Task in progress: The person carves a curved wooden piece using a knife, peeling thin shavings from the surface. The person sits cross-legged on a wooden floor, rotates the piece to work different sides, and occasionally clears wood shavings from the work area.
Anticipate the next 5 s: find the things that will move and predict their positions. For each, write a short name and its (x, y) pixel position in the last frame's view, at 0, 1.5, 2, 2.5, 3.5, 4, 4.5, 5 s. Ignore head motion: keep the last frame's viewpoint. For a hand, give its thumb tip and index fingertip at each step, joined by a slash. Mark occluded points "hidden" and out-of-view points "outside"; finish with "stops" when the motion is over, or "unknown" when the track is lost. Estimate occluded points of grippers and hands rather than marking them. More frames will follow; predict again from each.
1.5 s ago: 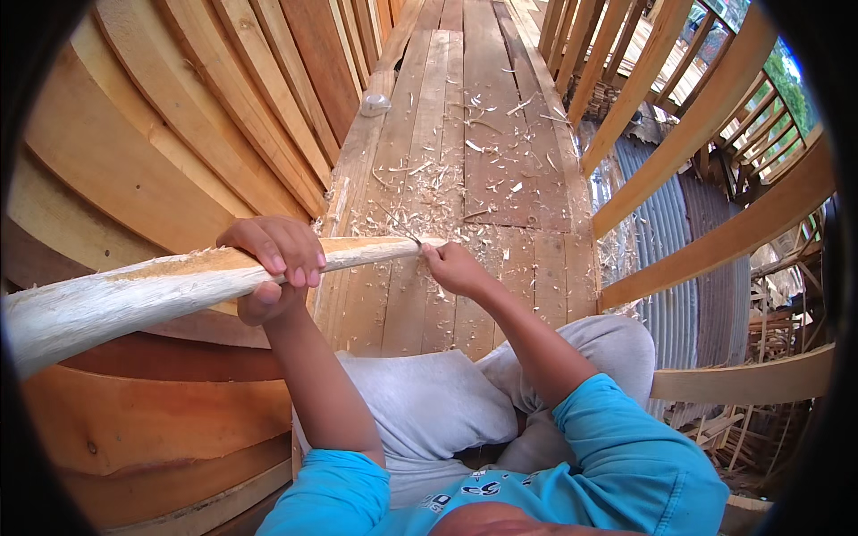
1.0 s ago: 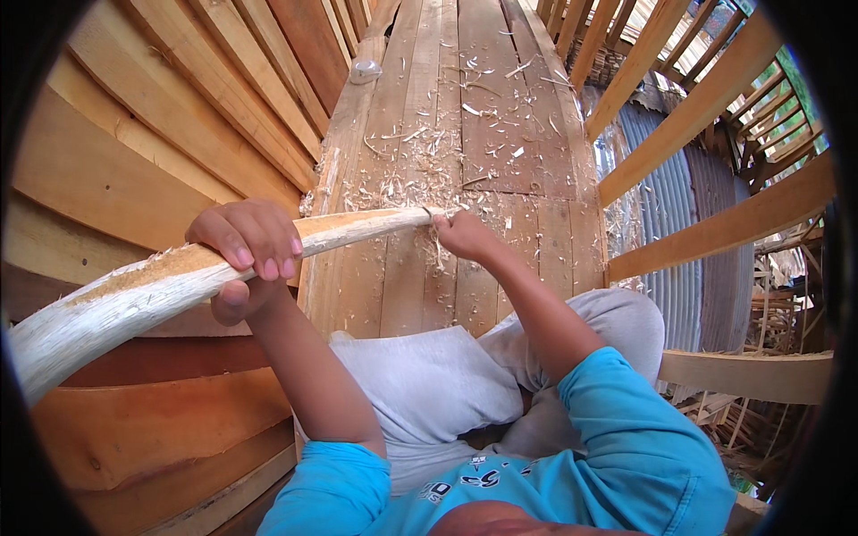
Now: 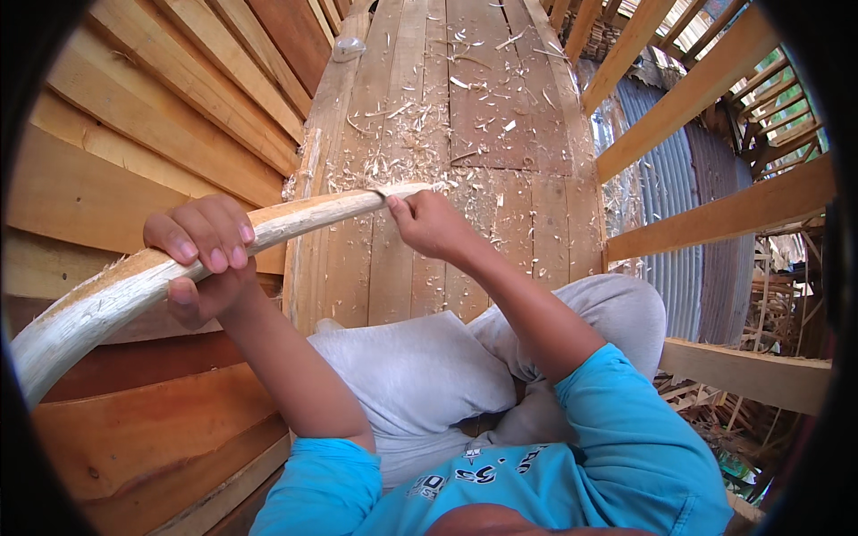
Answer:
curved pale wooden piece: (181, 268) (242, 210) (245, 218) (223, 230) (233, 230) (265, 215) (222, 224) (161, 177)
carving knife: (381, 194) (402, 166) (349, 176) (385, 206) (382, 194) (381, 196) (350, 198) (345, 181)
left hand: (183, 300)/(187, 258) (145, 219)/(165, 207) (143, 232)/(160, 218) (126, 272)/(137, 249) (146, 254)/(157, 224) (163, 231)/(163, 213) (164, 211)/(143, 214) (215, 149)/(183, 143)
right hand: (392, 202)/(412, 228) (411, 183)/(415, 214) (386, 191)/(395, 215) (404, 226)/(420, 245) (401, 195)/(417, 227) (387, 200)/(409, 236) (377, 209)/(394, 237) (380, 188)/(383, 215)

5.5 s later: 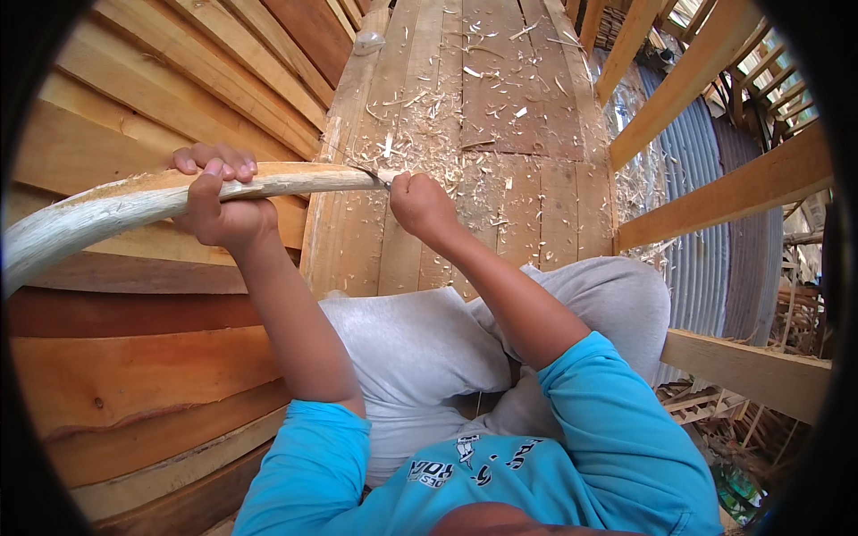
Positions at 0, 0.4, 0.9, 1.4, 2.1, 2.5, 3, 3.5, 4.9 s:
curved pale wooden piece: (181, 192) (184, 188) (182, 204) (179, 201) (198, 133) outside outside outside (198, 37)
carving knife: (373, 176) (372, 167) (348, 181) (364, 170) (414, 158) (435, 141) (384, 118) (383, 116) (434, 55)
left hand: (212, 168)/(190, 165) (213, 163)/(190, 160) (213, 178)/(190, 175) (215, 191)/(192, 173) (255, 92)/(239, 100) outside/(289, 3) outside/(269, 5) outside outside
right hand: (398, 173)/(402, 203) (401, 170)/(402, 200) (378, 187)/(384, 209) (398, 176)/(403, 205) (432, 170)/(427, 196) (450, 161)/(440, 181) (412, 135)/(408, 158) (409, 134)/(400, 168) (424, 68)/(417, 105)

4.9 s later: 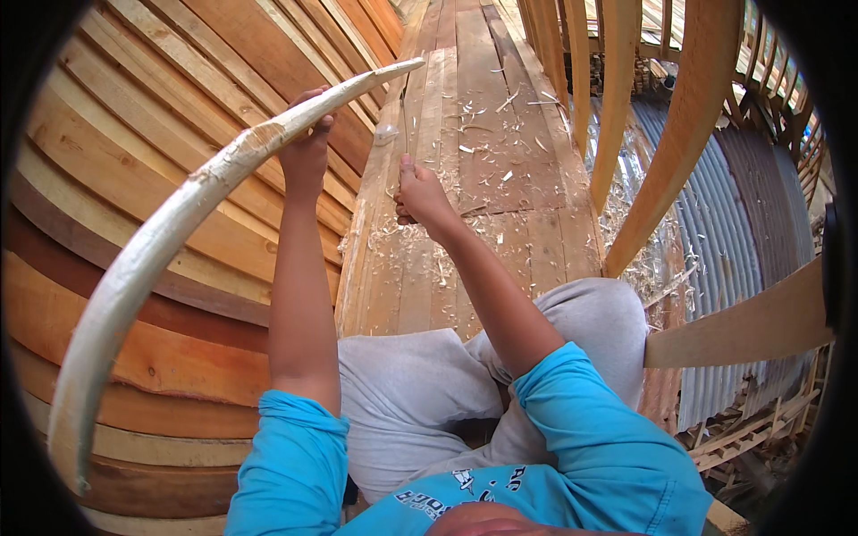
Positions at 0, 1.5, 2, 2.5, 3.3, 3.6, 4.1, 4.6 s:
curved pale wooden piece: (255, 145) (335, 120) (289, 134) (260, 192) (254, 212) (253, 214) (255, 215) (256, 222)
carving knife: (406, 145) (414, 130) (409, 219) (374, 251) (396, 258) (382, 252) (394, 257) (372, 249)
left hand: (335, 112)/(321, 93) (318, 58)/(314, 66) (308, 115)/(304, 115) (287, 171)/(282, 178) (273, 189)/(265, 196) (270, 190)/(260, 198) (272, 194)/(260, 203) (277, 202)/(262, 205)
right hand: (400, 155)/(402, 183) (392, 175)/(407, 165) (412, 227)/(408, 235) (383, 262)/(392, 275) (402, 262)/(411, 275) (387, 261)/(399, 277) (395, 268)/(407, 281) (388, 260)/(399, 275)

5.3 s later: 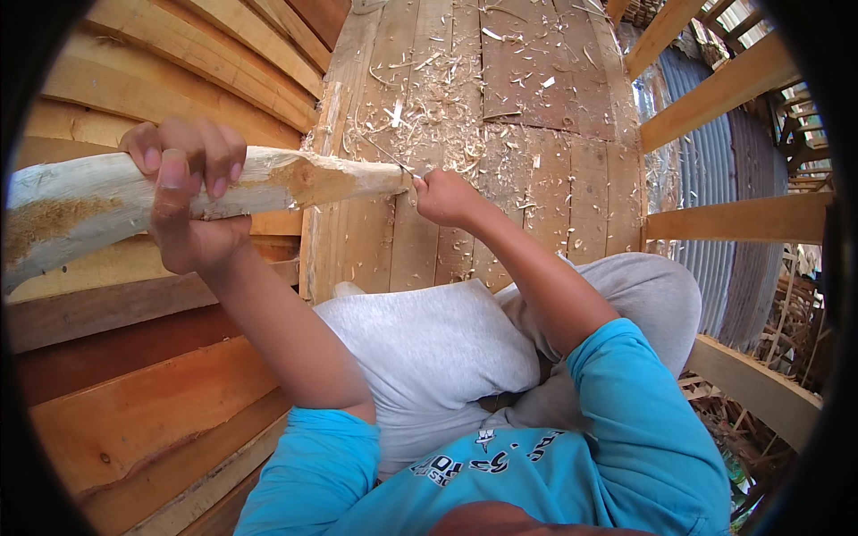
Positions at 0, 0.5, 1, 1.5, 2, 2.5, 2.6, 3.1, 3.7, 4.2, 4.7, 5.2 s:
curved pale wooden piece: (141, 192) (134, 201) (136, 208) (130, 214) (133, 202) (136, 205) (140, 201) (153, 208) (169, 208) (151, 229) (144, 236) (147, 235)
carving knife: (402, 167) (391, 167) (363, 164) (350, 173) (369, 162) (358, 181) (354, 180) (359, 148) (359, 146) (373, 157) (404, 155) (424, 151)
left hand: (173, 175)/(153, 169) (167, 183)/(149, 181) (175, 182)/(153, 175) (162, 190)/(142, 185) (172, 186)/(148, 178) (177, 144)/(146, 159) (181, 143)/(149, 157) (184, 151)/(157, 170) (200, 180)/(175, 183) (212, 209)/(180, 209) (206, 230)/(179, 237) (215, 233)/(183, 236)
right hand: (401, 185)/(415, 200) (394, 187)/(408, 206) (379, 187)/(395, 209) (370, 194)/(384, 213) (392, 191)/(403, 205) (374, 197)/(389, 212) (368, 197)/(383, 213) (383, 174)/(396, 193) (388, 167)/(401, 182) (404, 166)/(416, 180) (412, 170)/(426, 184) (425, 167)/(436, 180)

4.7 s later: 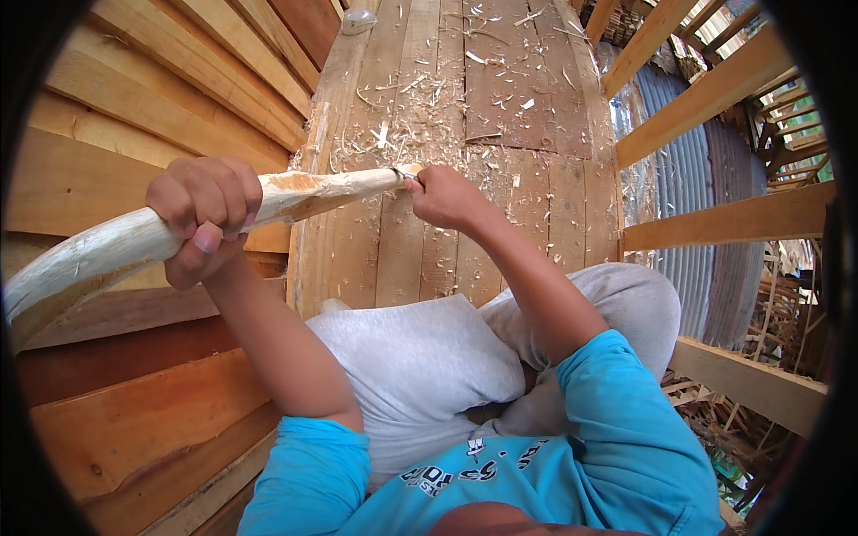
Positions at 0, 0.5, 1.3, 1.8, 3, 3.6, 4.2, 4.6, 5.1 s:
curved pale wooden piece: (150, 233) (154, 232) (158, 213) (160, 213) (162, 185) (152, 202) (135, 192) (131, 217) (140, 226)
carving knife: (398, 173) (416, 169) (411, 164) (405, 165) (392, 164) (351, 170) (330, 173) (352, 165) (351, 170)
left hand: (215, 232)/(185, 238) (225, 235)/(190, 237) (204, 207)/(180, 212) (199, 213)/(177, 210) (196, 137)/(172, 158) (193, 149)/(168, 168) (118, 169)/(126, 163) (161, 148)/(165, 185) (189, 168)/(167, 182)
right hand: (406, 187)/(418, 202) (418, 185)/(427, 198) (412, 182)/(417, 195) (408, 186)/(415, 200) (391, 178)/(399, 195) (360, 192)/(375, 202) (354, 192)/(367, 206) (385, 165)/(382, 204) (398, 170)/(402, 203)

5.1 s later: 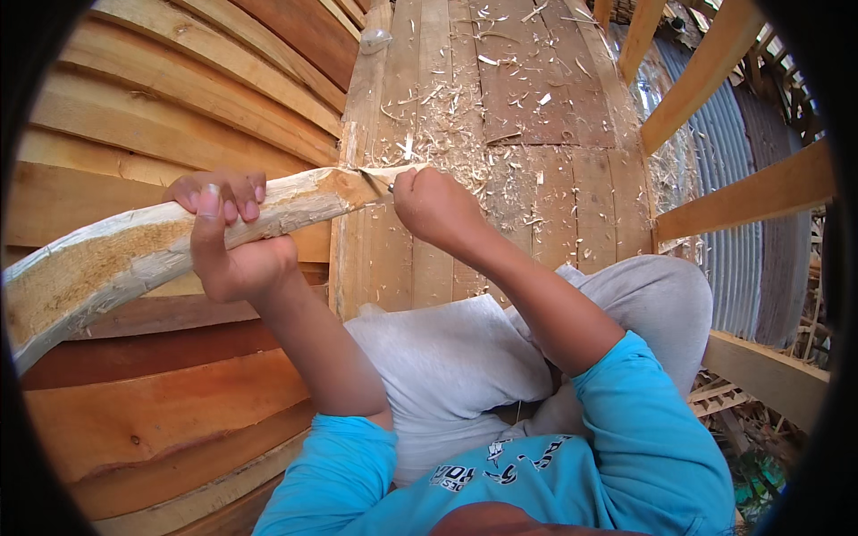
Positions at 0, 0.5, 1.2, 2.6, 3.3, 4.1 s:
curved pale wooden piece: (180, 237) (189, 252) (201, 243) (177, 224) (197, 235) (191, 225)
carving knife: (371, 181) (382, 176) (400, 168) (384, 171) (383, 179) (387, 178)
left hand: (212, 195)/(199, 205) (245, 214)/(217, 205) (241, 226)/(215, 212) (188, 198)/(181, 178) (219, 203)/(238, 209) (203, 193)/(220, 205)

